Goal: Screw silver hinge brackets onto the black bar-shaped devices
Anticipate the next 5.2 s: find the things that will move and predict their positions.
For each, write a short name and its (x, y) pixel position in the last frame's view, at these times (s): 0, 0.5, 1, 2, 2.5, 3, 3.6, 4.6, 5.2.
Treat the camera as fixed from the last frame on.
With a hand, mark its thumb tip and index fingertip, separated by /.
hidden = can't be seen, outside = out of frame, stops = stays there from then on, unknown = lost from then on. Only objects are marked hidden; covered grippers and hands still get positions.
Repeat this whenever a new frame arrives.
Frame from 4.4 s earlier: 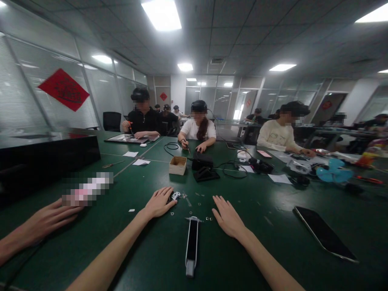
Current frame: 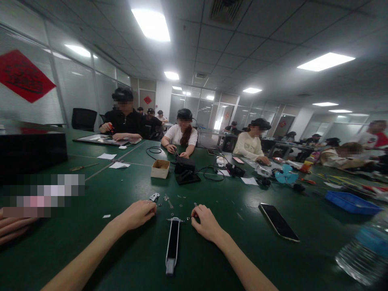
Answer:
left hand: (153, 214)/(154, 215) (153, 216)/(154, 216) (152, 216)/(152, 217) (155, 211)/(159, 210) (158, 215)/(158, 216) (165, 221)/(165, 222) (168, 222)/(167, 223) stops
right hand: (193, 218)/(192, 218) (193, 218)/(193, 219) (195, 219)/(192, 220) (194, 217)/(192, 217) (194, 216)/(192, 217) (187, 217)/(185, 221) (187, 219)/(185, 222) (185, 220)/(184, 223) (184, 221)/(184, 223)

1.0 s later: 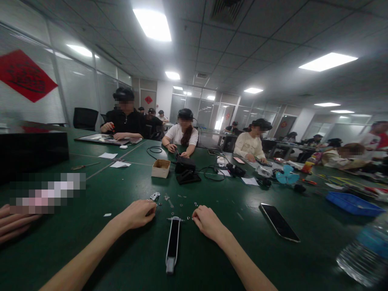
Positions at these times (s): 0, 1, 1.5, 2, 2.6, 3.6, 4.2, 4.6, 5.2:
left hand: (153, 215)/(152, 216) (156, 210)/(159, 210) (158, 214)/(159, 215) (165, 220)/(166, 221) stops
right hand: (195, 219)/(192, 220) (194, 216)/(193, 217) (194, 216)/(192, 217) (187, 217)/(185, 220) (187, 218)/(185, 222) (185, 220)/(184, 222) (185, 220)/(184, 223) (184, 220)/(183, 221) (183, 222)/(182, 221)

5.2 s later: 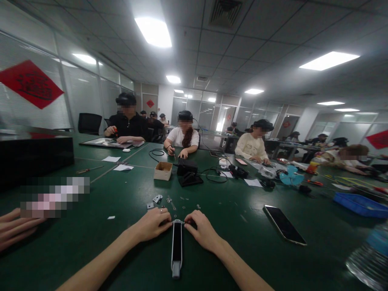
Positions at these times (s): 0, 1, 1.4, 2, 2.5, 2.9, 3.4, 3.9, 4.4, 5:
right hand: (186, 224)/(185, 223) (186, 226)/(184, 225) (192, 223)/(186, 218) (191, 221)/(187, 222) (193, 222)/(191, 223) (194, 225)/(193, 225) (190, 220)/(185, 221) stops

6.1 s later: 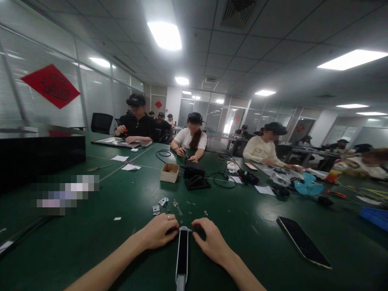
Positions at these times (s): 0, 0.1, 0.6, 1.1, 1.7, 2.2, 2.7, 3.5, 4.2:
black bar-shaped device with silver frame: (182, 255) (182, 254) (184, 252) (184, 252) (184, 244) (183, 243) (182, 240) (182, 253) (181, 255)
right hand: (196, 233)/(191, 226) (199, 231)/(195, 223) (210, 224)/(205, 218) (202, 222)/(198, 220) (194, 212)/(193, 215) (201, 222)/(198, 221) (198, 233)/(193, 230) (196, 228)/(190, 229) (196, 235)/(191, 234)

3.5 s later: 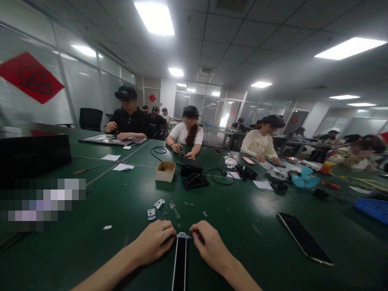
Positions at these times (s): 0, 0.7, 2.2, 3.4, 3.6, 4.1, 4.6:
left hand: (173, 237)/(175, 240) (172, 239)/(175, 240) (173, 238)/(175, 240) (172, 239)/(174, 241) (172, 238)/(174, 241) (172, 241)/(182, 228) (170, 241)/(181, 230)
right hand: (195, 235)/(189, 235) (195, 242)/(190, 241) (192, 244)/(187, 237) (190, 241)/(188, 239) (190, 243)/(187, 240) stops

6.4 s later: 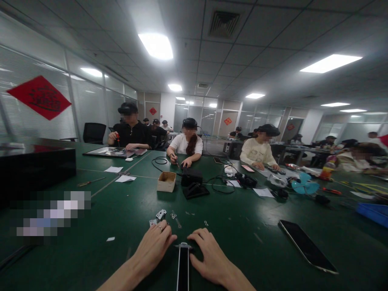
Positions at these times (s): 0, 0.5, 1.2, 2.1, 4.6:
black bar-shaped device with silver frame: (183, 270) (183, 269) (183, 271) (183, 280) (183, 279)
left hand: (173, 235)/(170, 238) (182, 245)/(173, 251) (182, 251)/(175, 266) (182, 255)/(192, 251) (177, 246)/(178, 250)
right hand: (193, 255)/(187, 241) (192, 252)/(187, 249) (171, 274)/(175, 266) (193, 249)/(190, 252) unknown

